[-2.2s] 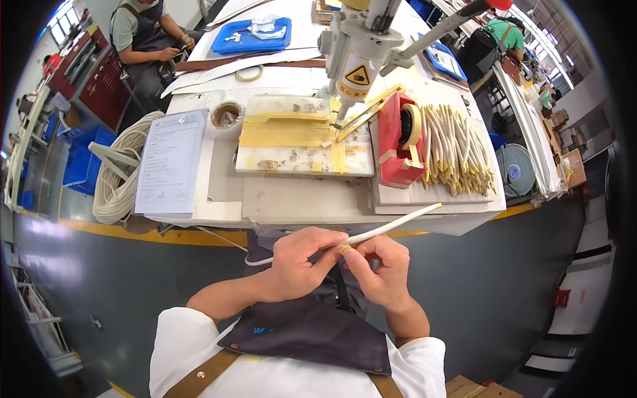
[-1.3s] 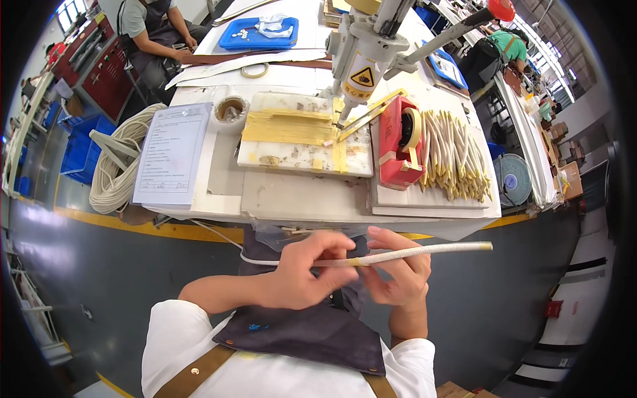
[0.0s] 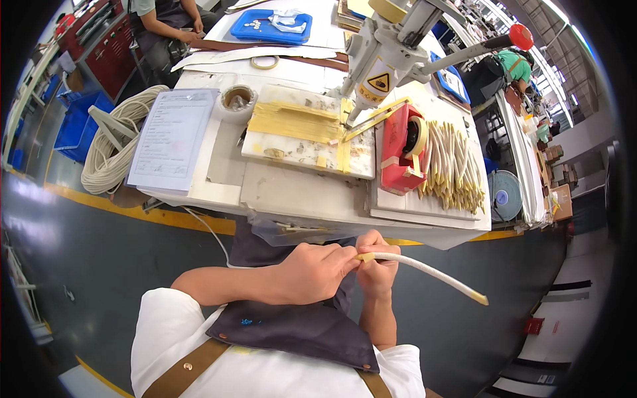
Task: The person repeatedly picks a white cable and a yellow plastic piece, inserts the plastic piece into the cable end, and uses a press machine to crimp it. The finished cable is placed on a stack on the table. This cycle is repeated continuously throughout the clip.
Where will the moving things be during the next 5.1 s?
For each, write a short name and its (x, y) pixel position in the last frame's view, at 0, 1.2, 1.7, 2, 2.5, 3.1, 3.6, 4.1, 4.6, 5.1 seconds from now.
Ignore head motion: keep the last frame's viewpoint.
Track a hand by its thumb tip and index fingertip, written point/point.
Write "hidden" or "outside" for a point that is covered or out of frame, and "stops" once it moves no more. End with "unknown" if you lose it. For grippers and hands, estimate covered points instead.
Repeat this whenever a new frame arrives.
long white cable: (370, 256) (339, 210) (320, 169) (322, 152) (321, 146) (331, 144) stops
left hand: (357, 264)/(355, 256) (318, 227)/(309, 222) (289, 193)/(288, 188) (298, 166)/(298, 161) (304, 154)/(306, 149) (318, 152)/(322, 147) (320, 151)/(323, 147) (319, 149)/(320, 148) (317, 148)/(321, 145) (321, 153)/(323, 148)
right hand: (361, 266)/(360, 251) (364, 187)/(348, 192) (357, 146)/(355, 141) (357, 135)/(364, 135) (362, 127)/(368, 119) (364, 128)/(367, 128) (364, 129)/(365, 129) (521, 75)/(509, 57) (528, 31)/(508, 20) (539, 37)/(521, 28)

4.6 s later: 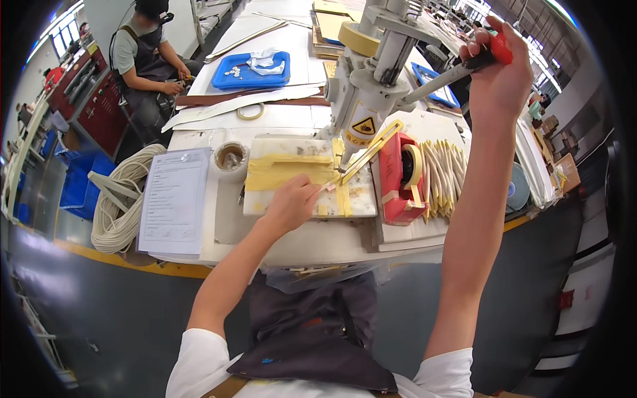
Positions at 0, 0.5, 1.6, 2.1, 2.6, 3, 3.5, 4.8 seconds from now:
long white cable: (329, 184) (332, 185) (331, 185) (329, 186) (311, 178) (313, 173) (306, 172) (337, 250)
press lever with red knob: (450, 77) (446, 74) (450, 79) (439, 134) (454, 86) (450, 77) stops
short white cable piece with yellow tips: hidden hidden hidden hidden (386, 154) (386, 154) (377, 147) (381, 226)
left hand: (316, 194)/(320, 190) (321, 198)/(322, 193) (321, 194)/(321, 192) (320, 194)/(320, 191) (310, 185)/(305, 178) (312, 180)/(307, 183) (305, 179)/(301, 181) (309, 260)/(321, 262)
right hand: (507, 29)/(485, 22) (521, 34)/(500, 29) (523, 41)/(503, 38) (507, 202)/(488, 190) (513, 44)/(485, 41) (369, 184)/(368, 172) (350, 179)/(348, 174) (410, 177)/(397, 166)

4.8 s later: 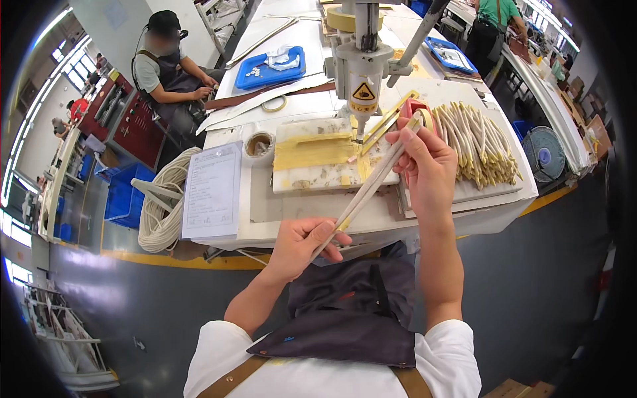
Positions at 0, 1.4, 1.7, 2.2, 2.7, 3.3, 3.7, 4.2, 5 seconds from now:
long white cable: (350, 209) (339, 178) (351, 188) (371, 198) (380, 199) (383, 226) (386, 230) (389, 251) (395, 262)
small strip of yellow tape: hidden (426, 154) (430, 154) (434, 165) (449, 191) (367, 240) (367, 244) (381, 254) (392, 266)
left hand: (328, 222)/(342, 226) (312, 223)/(324, 223) (318, 233)/(328, 233) (334, 235)/(343, 237) (350, 230)/(359, 232) (363, 246)/(366, 232) (364, 249)/(367, 237) (375, 257)/(368, 246) (387, 269)/(389, 287)
right hand: (407, 130)/(396, 123) (444, 139)/(446, 141) (431, 154)/(434, 163) (443, 167)/(435, 170) (448, 194)/(444, 200) (372, 245)/(381, 246) (373, 246)/(383, 244) (382, 257)/(388, 252) (389, 250)/(405, 206)

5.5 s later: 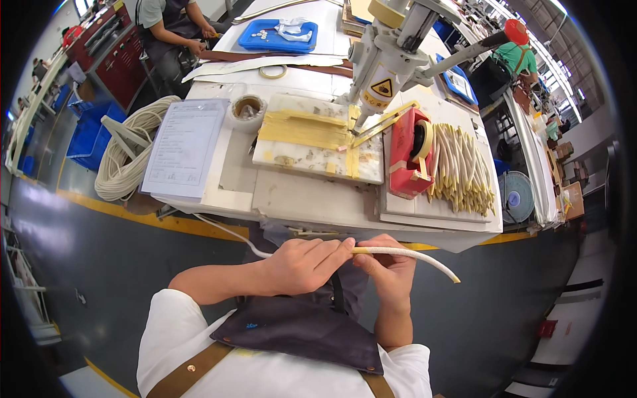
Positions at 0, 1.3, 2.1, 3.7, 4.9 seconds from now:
long white cable: (366, 250) (346, 206) (334, 154) (346, 149) (341, 148)
press lever with red knob: (465, 55) (465, 55) (465, 55) (465, 55) (465, 77)
small strip of yellow tape: (361, 250) (337, 213) (332, 155) hidden hidden
left hand: (343, 259)/(351, 238) (325, 217)/(332, 229) (313, 167)/(314, 157) (319, 161)/(327, 153) (318, 158)/(327, 151)
right hand: (357, 262)/(362, 245) (371, 180)/(354, 184) (371, 137)/(376, 136) (368, 140)/(375, 134) (536, 64)/(518, 74)

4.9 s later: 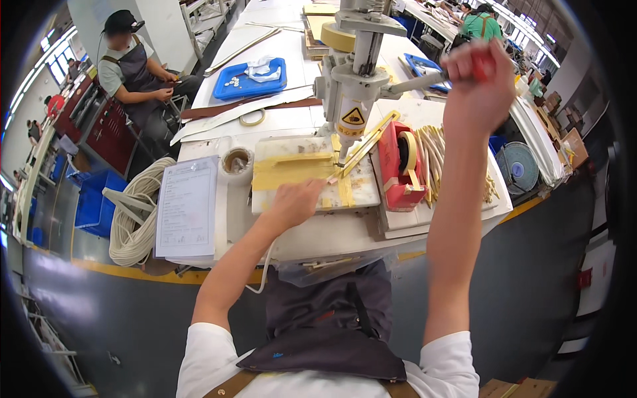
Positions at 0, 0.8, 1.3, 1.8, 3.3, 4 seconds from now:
long white cable: (332, 178) (300, 165) (305, 168) (305, 168) (305, 195) (371, 311)
press lever with red knob: (428, 80) (418, 58) stops
short white cable piece with yellow tips: hidden (366, 148) (372, 135) (373, 136) (440, 163) hidden
left hand: (313, 194)/(321, 184) (300, 178)/(298, 168) (305, 177)/(301, 182) (305, 176)/(301, 181) (295, 207)/(295, 200) (352, 321)/(355, 310)
right hand: (494, 41)/(479, 59) (390, 116)/(400, 91) (348, 171)/(344, 162) (345, 171)/(344, 159) (438, 169)/(442, 165) (492, 273)/(494, 252)

